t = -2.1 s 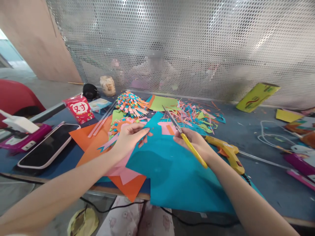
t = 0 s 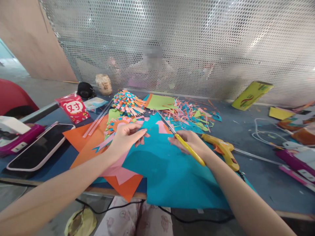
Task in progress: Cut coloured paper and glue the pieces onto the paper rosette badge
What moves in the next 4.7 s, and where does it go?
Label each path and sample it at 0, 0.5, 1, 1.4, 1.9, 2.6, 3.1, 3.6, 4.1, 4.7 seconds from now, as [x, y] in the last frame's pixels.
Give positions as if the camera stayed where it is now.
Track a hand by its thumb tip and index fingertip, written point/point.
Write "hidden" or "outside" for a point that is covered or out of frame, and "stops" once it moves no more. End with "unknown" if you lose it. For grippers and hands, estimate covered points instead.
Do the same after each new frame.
scissors with yellow and red handles: [176, 134] [177, 135] [182, 127] [177, 134] [179, 135] [171, 142] stops
left hand: [148, 129]/[147, 135] [148, 129]/[147, 136] [151, 134]/[149, 137] [152, 136]/[149, 140] [154, 131]/[152, 139] [143, 122]/[142, 135] [145, 121]/[144, 136] stops
right hand: [165, 139]/[174, 144] [165, 139]/[178, 145] [170, 130]/[178, 133] [164, 143]/[169, 137] [164, 143]/[169, 137] [160, 148]/[167, 147] [160, 150]/[167, 149] [160, 150]/[168, 149] [160, 150]/[168, 149] [160, 149]/[170, 150]

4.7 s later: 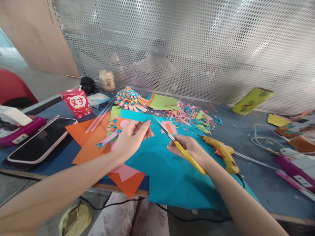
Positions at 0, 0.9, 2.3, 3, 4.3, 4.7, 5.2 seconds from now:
left hand: [151, 120]/[150, 135] [145, 114]/[140, 124] [146, 119]/[139, 130] [146, 118]/[138, 130] [146, 115]/[142, 127] [146, 116]/[142, 128] [146, 117]/[138, 128]
right hand: [164, 148]/[174, 150] [166, 149]/[173, 149] [167, 153]/[175, 153] [165, 153]/[177, 156] [167, 149]/[176, 151] [167, 149]/[177, 152] [166, 150]/[180, 154]

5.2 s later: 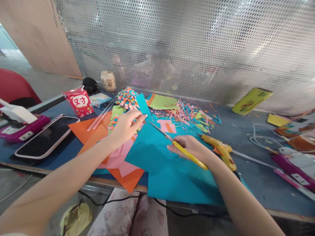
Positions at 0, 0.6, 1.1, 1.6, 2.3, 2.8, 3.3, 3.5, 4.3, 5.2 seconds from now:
scissors with yellow and red handles: [173, 142] [173, 142] [175, 137] [176, 135] [180, 139] stops
teal paper strip: hidden hidden [136, 106] [141, 111] [145, 133] [140, 143] [143, 144] [140, 147] [139, 145] hidden
multicoloured paper rosette badge: [117, 123] [117, 123] [117, 123] [117, 123] [117, 123] [127, 125] [126, 111] [132, 107] [143, 104] [142, 107]
left hand: [145, 116]/[138, 126] [145, 116]/[138, 126] [143, 112]/[139, 118] [147, 117]/[141, 122] [139, 128]/[135, 131] [126, 124]/[118, 120] [122, 107]/[119, 101] [126, 106]/[123, 97] [136, 102]/[129, 89] [136, 107]/[126, 91]
right hand: [164, 147]/[178, 151] [165, 147]/[179, 152] [166, 142]/[174, 147] [177, 141]/[180, 138] [149, 129]/[153, 133] [140, 136]/[143, 139] [139, 135]/[142, 136] [139, 136]/[139, 136] [140, 133]/[139, 132] [145, 134]/[150, 129]

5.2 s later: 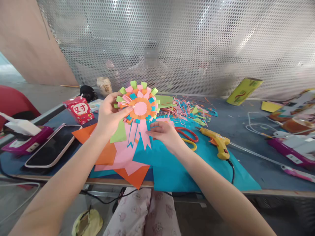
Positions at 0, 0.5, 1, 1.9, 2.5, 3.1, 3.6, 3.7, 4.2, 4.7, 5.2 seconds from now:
multicoloured paper rosette badge: [140, 108] [140, 108] [140, 108] [138, 107] [139, 108] [137, 107] [122, 100] [120, 100] [128, 114] [122, 124] [122, 124]
left hand: [134, 108]/[124, 95] [133, 108]/[123, 96] [133, 108]/[123, 98] [131, 107]/[122, 99] [132, 108]/[123, 99] [131, 107]/[122, 98] [117, 100]/[106, 95] [115, 100]/[105, 97] [124, 110]/[118, 106] [119, 109]/[110, 98] [147, 118]/[144, 118]
right hand: [145, 133]/[150, 128] [146, 128]/[147, 127] [147, 130]/[155, 123] [147, 132]/[154, 123] [146, 133]/[154, 124] [145, 134]/[152, 125] [146, 133]/[151, 128] [148, 131]/[152, 126] [158, 122]/[161, 120] [155, 124]/[158, 122] [165, 125]/[166, 124]

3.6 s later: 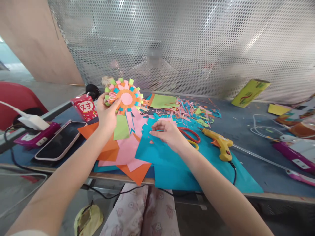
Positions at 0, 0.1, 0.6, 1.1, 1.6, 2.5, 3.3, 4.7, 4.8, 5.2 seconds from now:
scissors with yellow and red handles: [183, 133] [183, 133] [183, 133] [183, 133] [176, 134] [168, 120] [166, 121] [182, 117] [180, 118] [169, 120]
teal paper strip: hidden hidden hidden hidden hidden [143, 96] [144, 101] [143, 118] stops
multicoloured paper rosette badge: [127, 98] [125, 99] [132, 113] [125, 122] stops
left hand: [121, 99]/[112, 94] [120, 99]/[110, 95] [128, 109]/[122, 105] [124, 107]/[115, 97] [150, 116]/[148, 117] [139, 103]/[137, 104] [142, 107]/[139, 106] [142, 118]/[139, 120] [140, 120]/[139, 122] [137, 116]/[137, 117]
right hand: [149, 132]/[154, 127] [151, 130]/[155, 125] [161, 121]/[164, 120] [158, 124]/[161, 121] [168, 124]/[169, 124] [164, 126]/[168, 124] [160, 124]/[167, 125] [176, 120]/[187, 121] [175, 120]/[185, 120] [166, 121]/[172, 126]

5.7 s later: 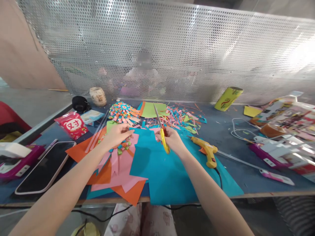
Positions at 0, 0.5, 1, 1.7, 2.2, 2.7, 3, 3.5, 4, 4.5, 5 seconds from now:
scissors with yellow and red handles: [161, 129] [157, 134] [161, 138] [161, 132] [166, 131] [166, 130] [166, 128] [193, 118] [193, 117] [179, 122] [171, 128]
teal paper sheet: [151, 158] [151, 158] [162, 165] [164, 170] [164, 170] [164, 170] [164, 170] [164, 170] [164, 170] [162, 170] [165, 163]
teal paper strip: [138, 132] [138, 161] [141, 158] stops
left hand: [135, 131]/[130, 134] [135, 151]/[136, 152] [128, 148]/[127, 150] [143, 151]/[145, 144] [147, 132]/[150, 130] [145, 131]/[145, 125] [144, 126]/[147, 122] [160, 122]/[161, 123] [160, 116]/[156, 119] [156, 163]/[157, 144] [144, 134]/[140, 117]
right hand: [153, 134]/[158, 133] [150, 141]/[156, 136] [156, 145]/[161, 145] [156, 135]/[161, 140] [160, 133]/[165, 141] [161, 133]/[167, 140] [161, 130]/[167, 138] [186, 115]/[181, 125] [185, 115]/[181, 125] [172, 120]/[171, 130] [159, 133]/[166, 131]

